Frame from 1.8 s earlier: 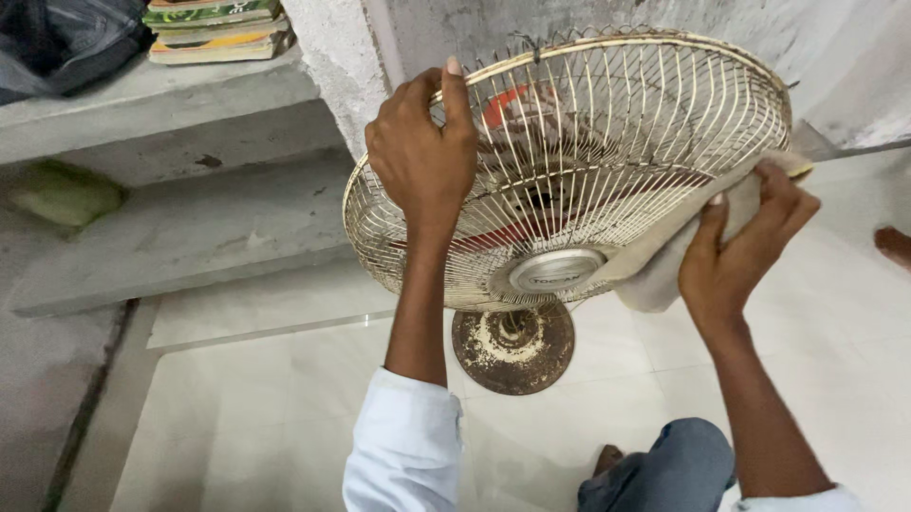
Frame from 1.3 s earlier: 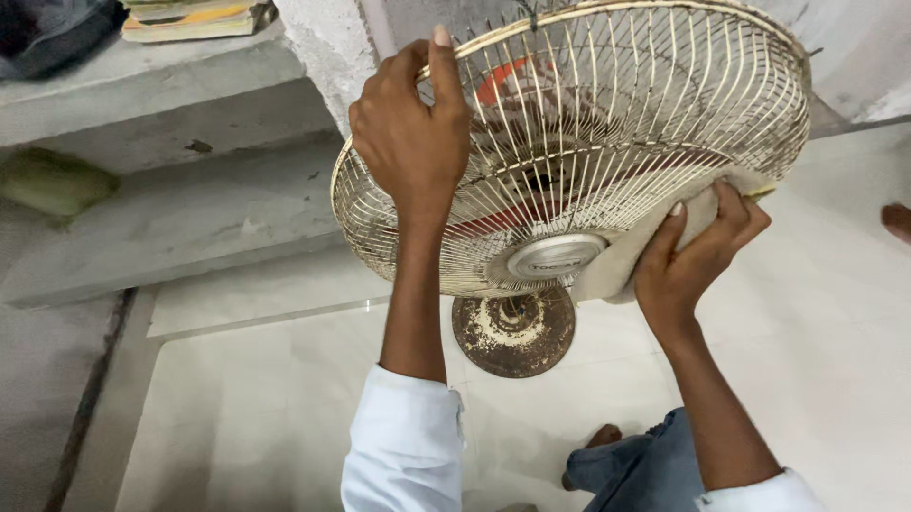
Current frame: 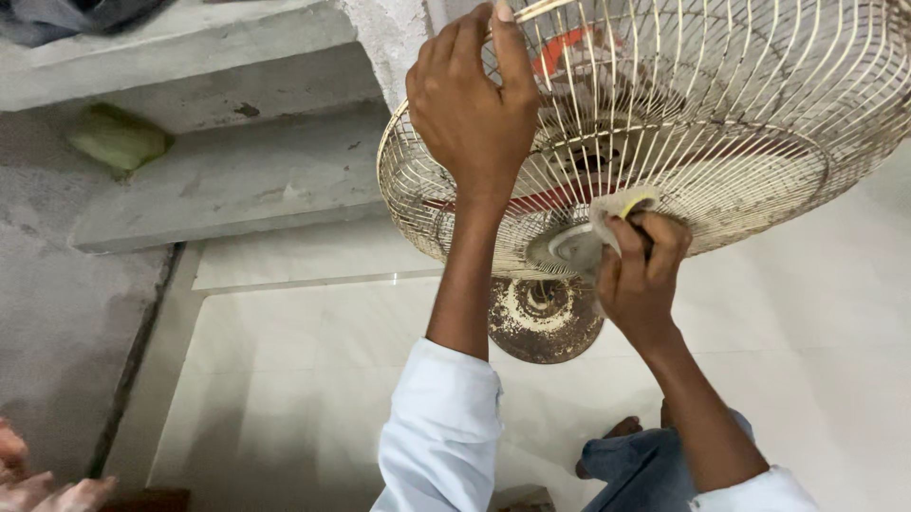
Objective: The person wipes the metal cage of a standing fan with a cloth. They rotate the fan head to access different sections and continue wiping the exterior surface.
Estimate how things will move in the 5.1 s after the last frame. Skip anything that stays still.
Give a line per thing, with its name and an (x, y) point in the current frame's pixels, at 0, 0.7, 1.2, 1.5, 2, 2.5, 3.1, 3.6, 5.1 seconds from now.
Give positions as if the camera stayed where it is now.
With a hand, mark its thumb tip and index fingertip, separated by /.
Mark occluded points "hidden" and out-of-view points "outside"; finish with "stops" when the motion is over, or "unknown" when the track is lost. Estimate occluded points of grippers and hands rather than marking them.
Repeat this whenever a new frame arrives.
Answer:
beige cloth with yellow edging: (609, 225) (611, 193) (594, 237) (609, 145) (611, 160) (607, 138) (594, 127) (591, 126) (536, 134)
standing fan with wire cage: (626, 128) (612, 124) (612, 126) (609, 124) (613, 125) (612, 128) (613, 127) (601, 128) hidden
left hand: (500, 25)/(485, 13) (498, 24)/(482, 12) (498, 29)/(481, 16) (502, 28)/(486, 16) (502, 34)/(483, 18) (505, 31)/(485, 15) (499, 21)/(479, 6) (482, 30)/(473, 7) (499, 106)/(480, 33)
right hand: (615, 235)/(617, 215) (624, 206)/(618, 189) (605, 242)/(604, 231) (623, 173)/(615, 151) (631, 181)/(619, 157) (629, 142)/(614, 114) (635, 123)/(610, 100) (620, 109)/(624, 86) unknown

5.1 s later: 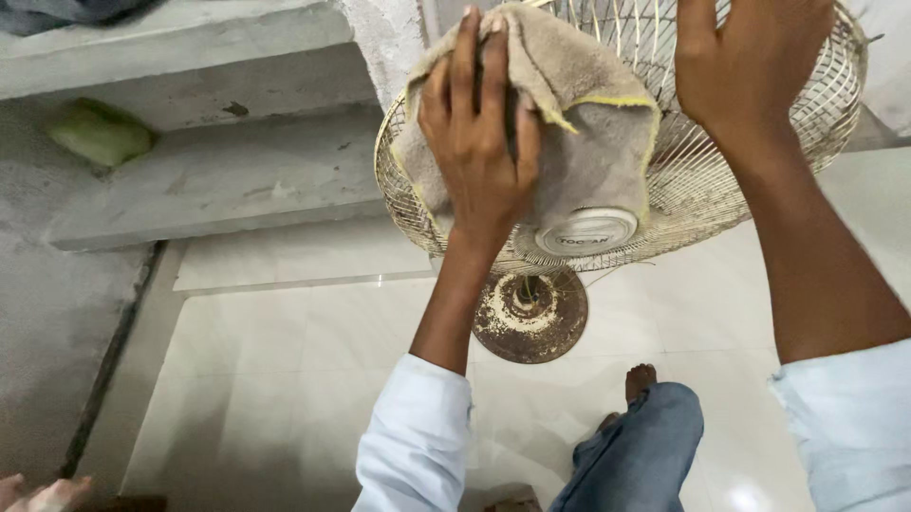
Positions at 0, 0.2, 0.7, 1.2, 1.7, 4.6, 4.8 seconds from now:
beige cloth with yellow edging: (548, 121) (548, 106) (535, 131) (540, 88) (539, 163) (517, 211) (487, 171)
left hand: (514, 94)/(500, 25) (536, 41)/outside (529, 133)/(499, 67) (518, 42)/outside (556, 167)/(512, 125) (546, 207)/(512, 177) (516, 150)/(451, 125)

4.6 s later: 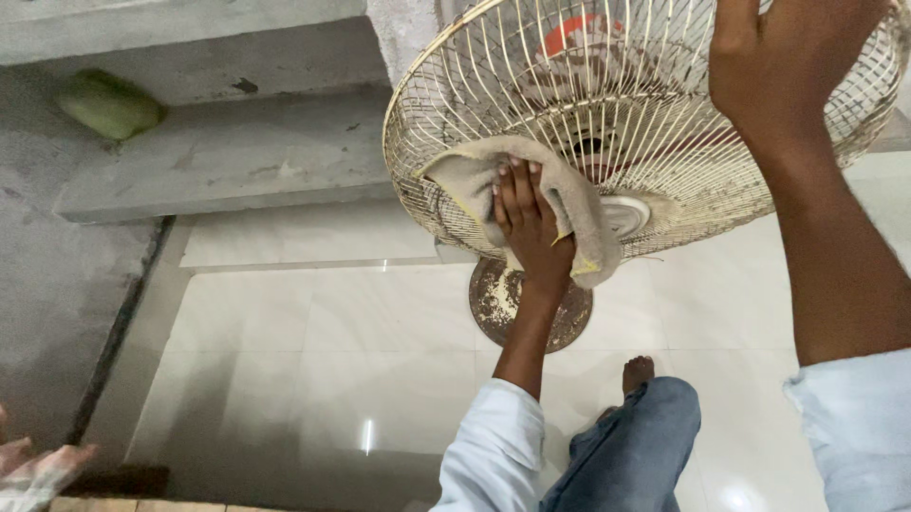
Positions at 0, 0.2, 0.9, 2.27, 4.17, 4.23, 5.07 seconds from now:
beige cloth with yellow edging: (530, 199) (502, 156) (501, 167) hidden hidden hidden hidden
left hand: (559, 196)/(527, 164) (532, 136)/(468, 108) (529, 139)/(453, 125) unknown

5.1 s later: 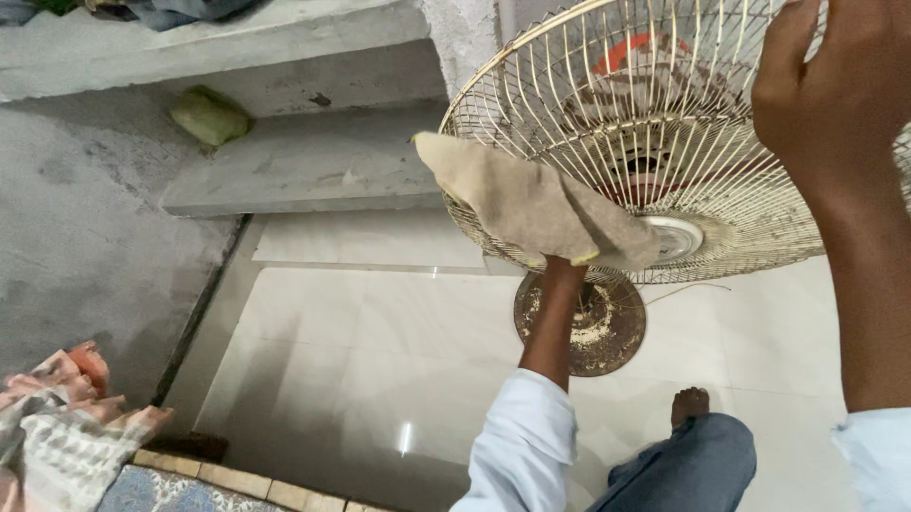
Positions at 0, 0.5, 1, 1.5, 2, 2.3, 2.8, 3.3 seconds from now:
standing fan with wire cage: (676, 131) (681, 132) (707, 126) (706, 128) (718, 125) (718, 128) (723, 124) (712, 128)
right hand: (823, 33)/(802, 23) (835, 25)/(811, 2) (828, 37)/outside (797, 54)/outside (802, 67)/outside (799, 70)/outside stops

